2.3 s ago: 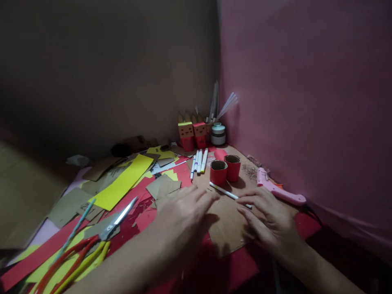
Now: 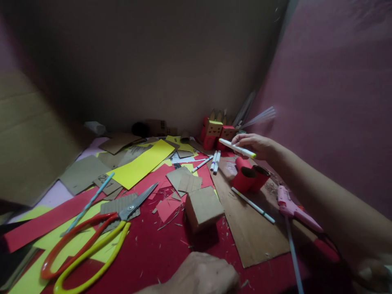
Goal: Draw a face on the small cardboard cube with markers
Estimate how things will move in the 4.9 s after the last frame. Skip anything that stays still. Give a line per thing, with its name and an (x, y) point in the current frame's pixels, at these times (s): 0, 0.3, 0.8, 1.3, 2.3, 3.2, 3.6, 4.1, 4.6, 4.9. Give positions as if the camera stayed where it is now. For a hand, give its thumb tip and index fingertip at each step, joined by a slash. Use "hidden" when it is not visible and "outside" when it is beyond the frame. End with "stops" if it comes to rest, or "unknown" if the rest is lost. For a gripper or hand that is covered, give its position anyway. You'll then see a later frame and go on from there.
thick white marker with yellow end: (237, 149) (255, 159) (255, 193) (277, 249) (304, 214) (310, 217) (327, 219) (382, 246) (384, 269) (367, 255)
white marker cap: (248, 154) (275, 182) (253, 225) (237, 274) (224, 268) (219, 269) hidden hidden hidden hidden
red paper-covered cardboard tube: (244, 180) (244, 180) (244, 180) (244, 180) (244, 180) (244, 180) (244, 180) (254, 178) (255, 206) (265, 204)
left hand: outside (223, 282)/(229, 293) (244, 259)/(235, 252) (254, 285)/outside (247, 277)/(238, 282) (251, 274)/(233, 292) (246, 182)/(249, 175) (263, 174)/(246, 182) (265, 200)/(245, 218) (263, 194)/(240, 211)
right hand: (230, 144)/(230, 144) (262, 160)/(243, 147) (263, 195)/(249, 178) (265, 249)/(263, 276) (289, 198)/(283, 216) (303, 207)/(288, 206) (349, 206)/(300, 207) (336, 217)/(333, 202) (315, 229)/(320, 219) (344, 229)/(332, 208)

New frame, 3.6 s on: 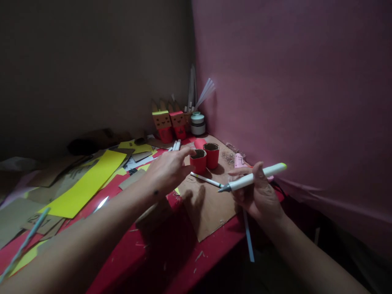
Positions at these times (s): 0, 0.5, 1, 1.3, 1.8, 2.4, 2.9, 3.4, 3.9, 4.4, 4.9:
thick white marker with yellow end: (254, 177) (281, 187) (271, 211) (260, 204) (277, 202) (278, 220) (269, 225) (268, 225) (274, 219) (279, 221) (275, 213)
red paper-covered cardboard tube: (198, 161) (194, 162) (187, 191) (187, 188) (200, 191) (192, 191) (193, 196) (194, 197) (194, 194) (193, 193) (188, 188)
left hand: (191, 167)/(196, 158) (191, 157)/(181, 170) (182, 186)/(169, 210) (177, 181)/(162, 205) (190, 200)/(194, 196) (190, 185)/(178, 208) (191, 187)/(181, 212) (193, 186)/(180, 211) (188, 181)/(171, 209) (182, 181)/(167, 204) (174, 175)/(160, 202)
right hand: (259, 161)/(232, 175) (243, 177)/(240, 164) (222, 197)/(222, 187) (237, 190)/(228, 173) (260, 192)/(246, 175) (229, 207)/(221, 193) (217, 209)/(211, 202) (216, 210)/(212, 204) (225, 206)/(219, 195) (241, 206)/(232, 197) (242, 200)/(234, 193)

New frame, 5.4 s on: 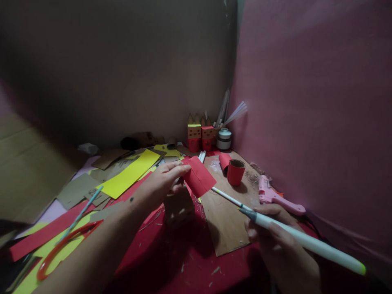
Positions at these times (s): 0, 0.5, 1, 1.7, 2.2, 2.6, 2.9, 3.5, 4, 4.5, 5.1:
thick white marker with yellow end: (300, 238) (291, 235) (289, 234) (290, 234) (298, 234) (314, 240) (318, 248) (326, 241) (300, 237) (277, 239) (264, 244)
white marker cap: hidden hidden hidden hidden hidden hidden hidden hidden (216, 222) (213, 232) (221, 247)
red paper-covered cardboard tube: (198, 176) (190, 170) (185, 169) (179, 168) (182, 166) (210, 162) (219, 167) (219, 171) stops
left hand: (193, 168)/(184, 179) (184, 163)/(175, 174) (180, 162)/(175, 171) (173, 161)/(174, 163) (180, 160)/(176, 169) (211, 158)/(206, 166) (221, 166)/(215, 173) (221, 185)/(229, 168) (223, 230)/(220, 202) (222, 236)/(222, 215) (224, 252)/(232, 224)
right hand: (265, 218)/(256, 215) (252, 220)/(246, 217) (251, 221)/(244, 219) (253, 216)/(247, 216) (259, 217)/(253, 216) (273, 220)/(266, 213) (275, 226)/(266, 217) (280, 219)/(274, 212) (264, 228)/(263, 227) (245, 235)/(249, 235) (242, 253)/(241, 243)

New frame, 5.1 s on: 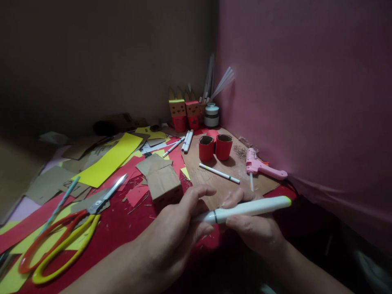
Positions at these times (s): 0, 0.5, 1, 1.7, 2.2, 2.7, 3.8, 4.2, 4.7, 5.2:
thin white marker with green band: (219, 173) (219, 173) (219, 173) (205, 162) hidden hidden hidden hidden hidden hidden
thick white marker with yellow end: (246, 209) (232, 181) (217, 177) (207, 157) hidden hidden (205, 140) stops
white marker cap: (205, 218) (204, 179) (198, 167) (196, 148) hidden hidden hidden hidden hidden hidden
small cardboard cube with face: (165, 187) (165, 187) (165, 187) (165, 187) (165, 187) (165, 187) (159, 184) (152, 182) (162, 182) (171, 184)
left hand: (208, 222)/(216, 195) (202, 180)/(211, 179) (186, 154)/(190, 156) (134, 184)/(142, 183) (130, 186)/(139, 181) (133, 193)/(146, 185) (157, 198)/(155, 171) (148, 194)/(153, 172) (155, 199)/(155, 173) (166, 203)/(159, 175)
right hand: (226, 220)/(226, 211) (229, 190)/(214, 194) (232, 188)/(225, 180) (210, 173)/(206, 173) unknown

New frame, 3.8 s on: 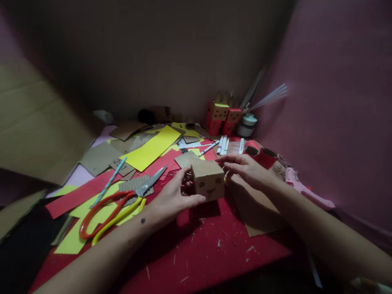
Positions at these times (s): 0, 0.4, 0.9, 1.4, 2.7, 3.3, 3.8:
small cardboard cube with face: (208, 181) (206, 178) (211, 180) (215, 184) (216, 190) (220, 185) (219, 191)
left hand: (206, 195)/(201, 167) (201, 188)/(203, 168) (207, 195)/(200, 169) (214, 202)/(201, 172) (208, 205)/(201, 172) (189, 197)/(194, 187) (182, 189)/(182, 193)
right hand: (221, 165)/(216, 164) (222, 168)/(209, 164) (223, 196)/(213, 158) (222, 198)/(215, 158) (234, 200)/(219, 159) (229, 198)/(221, 161) (232, 205)/(214, 171)

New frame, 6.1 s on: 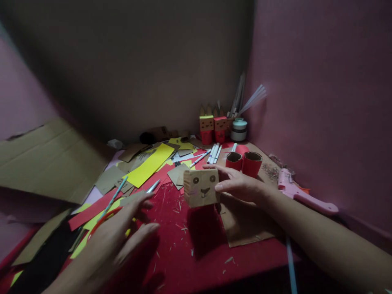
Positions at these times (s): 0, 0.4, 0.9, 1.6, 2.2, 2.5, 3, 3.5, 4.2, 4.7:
small cardboard cube with face: (202, 188) (198, 196) (195, 201) stops
wide yellow paper strip: (150, 165) (150, 165) (150, 165) (150, 165) (150, 165) (150, 165) (150, 165) (150, 165) (144, 160) (141, 164)
left hand: (152, 225)/(151, 200) (193, 211)/(189, 177) (141, 178)/(143, 174) (146, 180)/(150, 181) (142, 179)/(135, 170) (142, 180)/(135, 170) (141, 178)/(136, 169) (142, 179)/(135, 170) (139, 177)/(132, 180) (160, 185)/(158, 180)
right hand: (214, 193)/(200, 170) (207, 214)/(196, 173) (211, 218)/(200, 178) (211, 195)/(204, 172) (210, 182)/(211, 186) (210, 184)/(211, 189) (211, 188)/(216, 189) (212, 188)/(213, 192) (211, 186)/(214, 190) (214, 187)/(217, 190)

